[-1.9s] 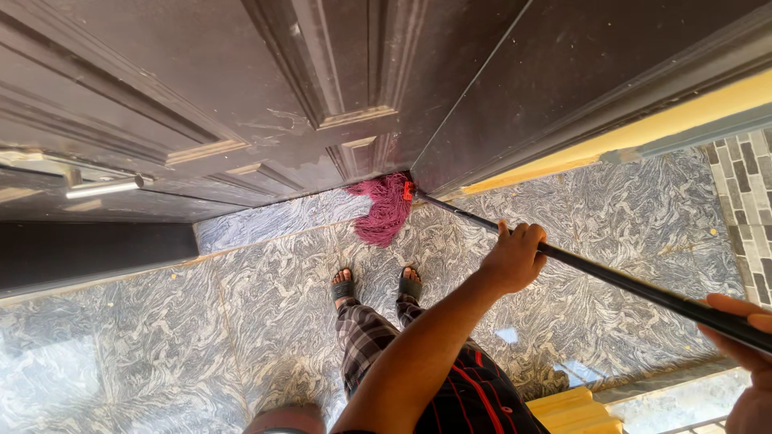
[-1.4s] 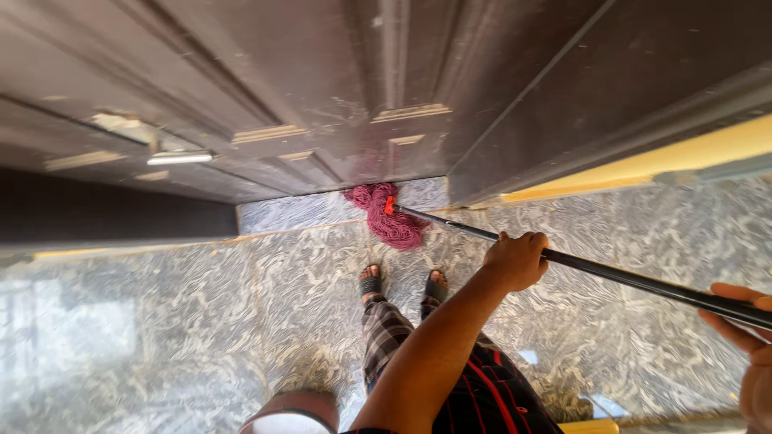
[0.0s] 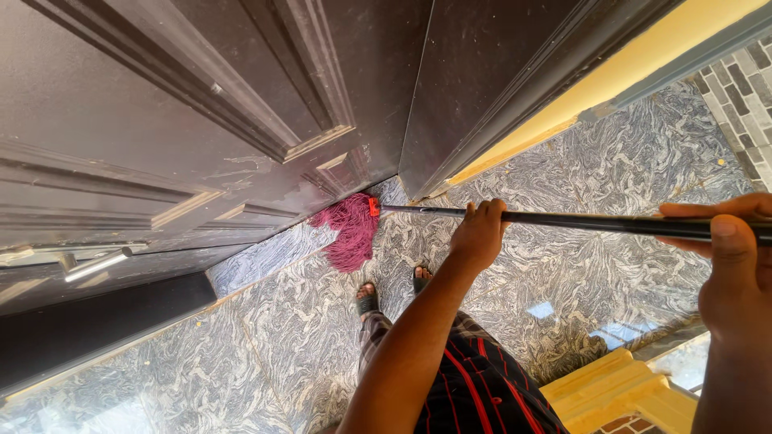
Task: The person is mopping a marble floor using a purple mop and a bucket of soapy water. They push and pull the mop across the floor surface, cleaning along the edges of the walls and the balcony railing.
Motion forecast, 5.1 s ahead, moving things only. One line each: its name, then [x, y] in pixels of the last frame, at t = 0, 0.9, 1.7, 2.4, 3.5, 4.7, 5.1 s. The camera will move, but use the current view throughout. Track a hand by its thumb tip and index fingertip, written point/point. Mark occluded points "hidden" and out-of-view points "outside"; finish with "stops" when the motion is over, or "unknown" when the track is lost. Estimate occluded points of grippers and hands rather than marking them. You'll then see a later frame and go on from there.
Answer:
purple string mop with black handle: [355, 224] [211, 291] [365, 275] [327, 300] [345, 272] [509, 213] [448, 240]
left hand: [508, 219]/[499, 212] [345, 283]/[344, 274] [533, 280]/[523, 272] [461, 286]/[453, 277] [518, 255]/[506, 247] [635, 227]/[624, 218] [556, 245]/[545, 242]
right hand: [726, 210]/[703, 224] [431, 277]/[430, 274] [766, 291]/[734, 299] [603, 276]/[595, 274] [696, 231]/[684, 230] outside [752, 221]/outside

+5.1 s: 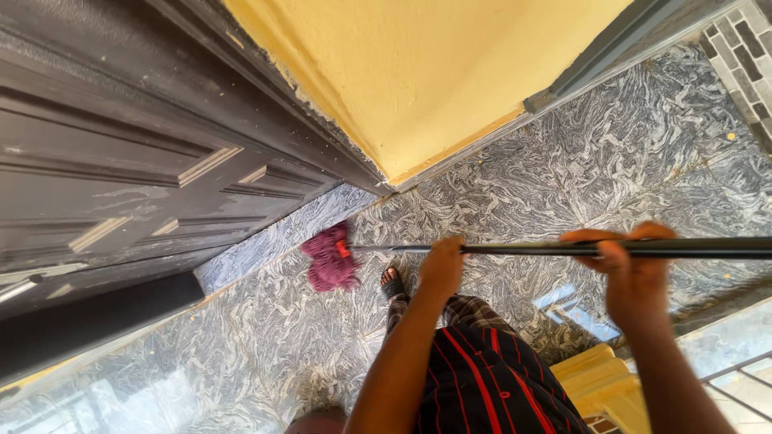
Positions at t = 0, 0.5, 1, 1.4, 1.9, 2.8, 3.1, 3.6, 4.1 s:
purple string mop with black handle: [330, 256] [288, 290] [294, 298] [215, 347] [217, 352] [210, 409] [239, 432] outside outside
left hand: [466, 252]/[458, 249] [427, 279]/[420, 270] [449, 284]/[442, 275] [358, 323]/[353, 314] [380, 333]/[370, 310] [372, 367]/[361, 353] [407, 381]/[409, 362] [415, 407]/[409, 388] outside
right hand: [608, 240]/[631, 238] [539, 266]/[555, 261] [570, 281]/[597, 276] [404, 334]/[415, 327] [444, 370]/[461, 366] [409, 397]/[421, 389] [483, 423]/[505, 417] outside outside

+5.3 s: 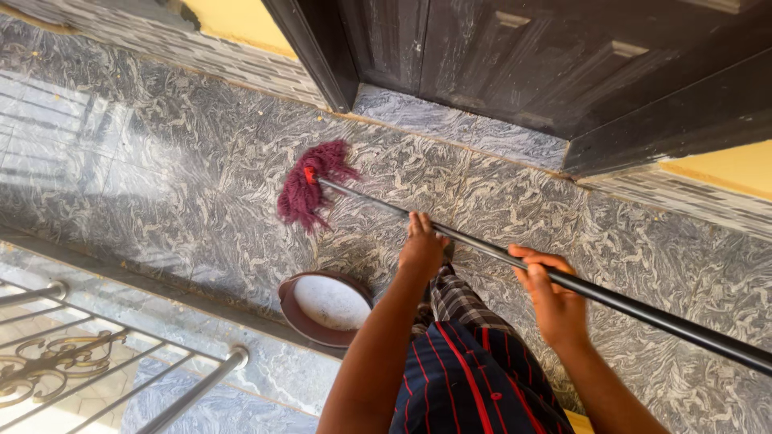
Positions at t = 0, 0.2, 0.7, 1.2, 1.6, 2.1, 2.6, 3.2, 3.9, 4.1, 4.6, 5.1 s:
purple string mop with black handle: [306, 181] [304, 164] [361, 136] [287, 86] [264, 50] [312, 57] [232, 62] [260, 128] [156, 151] [134, 161] [156, 178] [136, 178]
left hand: [446, 235]/[422, 212] [441, 227]/[430, 207] [554, 197]/[533, 180] [430, 150]/[418, 132] [439, 132]/[434, 104] [469, 120]/[496, 104] [376, 131]/[376, 114] [449, 175]/[437, 159] [324, 174]/[320, 162] [310, 171]/[304, 160] [319, 167]/[321, 149] [300, 196]/[302, 183]
right hand: [531, 267]/[525, 264] [538, 242]/[528, 239] [727, 208]/[711, 214] [517, 141]/[508, 138] [534, 106]/[527, 109] [610, 104]/[601, 109] [450, 102]/[441, 109] [572, 144]/[556, 146] [379, 147]/[368, 155] [359, 127]/[351, 137] [406, 107]/[395, 115] [353, 165]/[342, 172]

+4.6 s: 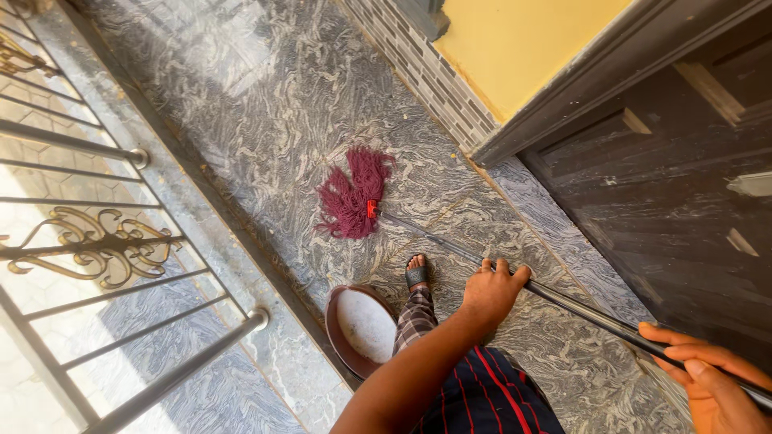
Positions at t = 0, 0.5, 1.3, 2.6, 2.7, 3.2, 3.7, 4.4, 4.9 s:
purple string mop with black handle: [357, 199] [341, 188] [443, 271] [289, 282] [265, 285] [229, 324] [202, 335] [214, 295] [193, 259]
left hand: [508, 285]/[521, 271] [451, 274]/[458, 262] [579, 361]/[596, 347] [434, 291]/[438, 281] [411, 278]/[408, 268] [378, 265]/[365, 255] [342, 265]/[325, 249] [319, 194]/[311, 189] [299, 154]/[286, 140]
right hand: [694, 359]/[670, 350] [570, 334]/[552, 329] outside [566, 320]/[555, 308] [520, 299]/[525, 283] [410, 223]/[436, 208] [330, 255]/[349, 238] [283, 72]/[293, 45] [254, 6]/outside

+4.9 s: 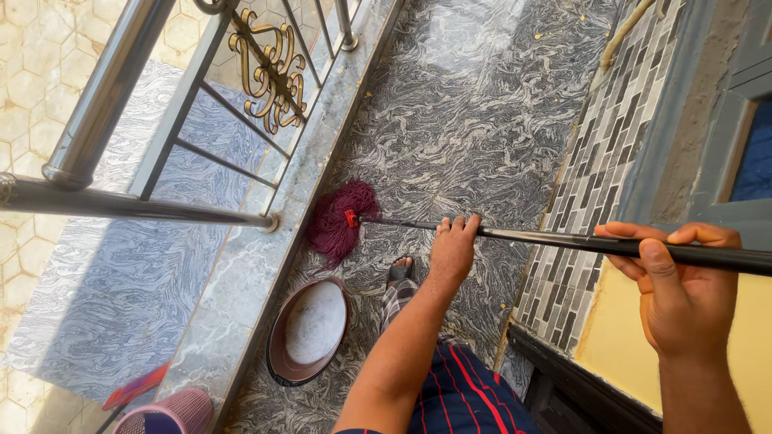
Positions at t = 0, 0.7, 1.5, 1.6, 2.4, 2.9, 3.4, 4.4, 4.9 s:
purple string mop with black handle: [341, 218] [313, 172] [315, 132] [308, 147] [378, 130] [362, 135] [362, 82] [338, 25] outside
left hand: [469, 235]/[475, 219] [444, 181]/[443, 166] [457, 107]/[450, 100] [441, 124]/[435, 113] [501, 65]/[494, 54] [465, 107]/[458, 91] outside outside outside
right hand: [648, 245]/[675, 245] [581, 78]/[587, 84] outside outside outside outside unknown

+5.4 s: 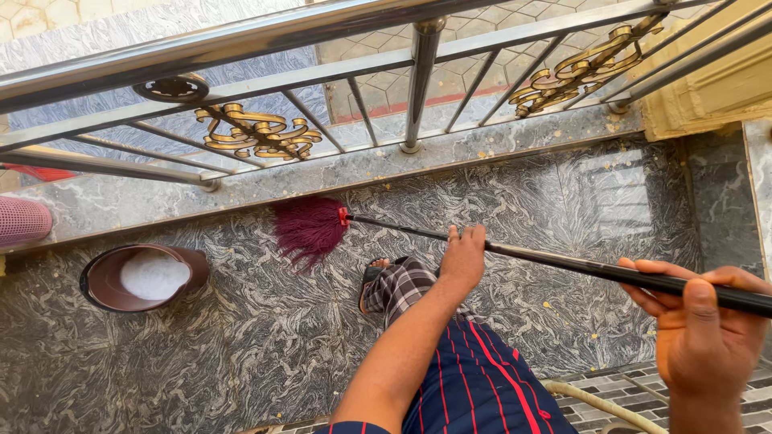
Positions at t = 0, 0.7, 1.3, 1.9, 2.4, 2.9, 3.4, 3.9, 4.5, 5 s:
purple string mop with black handle: [314, 225] [345, 213] [364, 193] [374, 182] [476, 170] [537, 168] [522, 160] [565, 129] [548, 130] [647, 131]
left hand: [478, 246]/[480, 231] [484, 241]/[482, 232] [549, 216]/[549, 204] [510, 204]/[510, 195] [635, 202]/[632, 188] [658, 189]/[657, 178] [648, 189]/[646, 178] [764, 150]/[763, 138] [643, 164]/[643, 156] outside
right hand: [701, 284]/[697, 282] [689, 255]/[696, 250] unknown

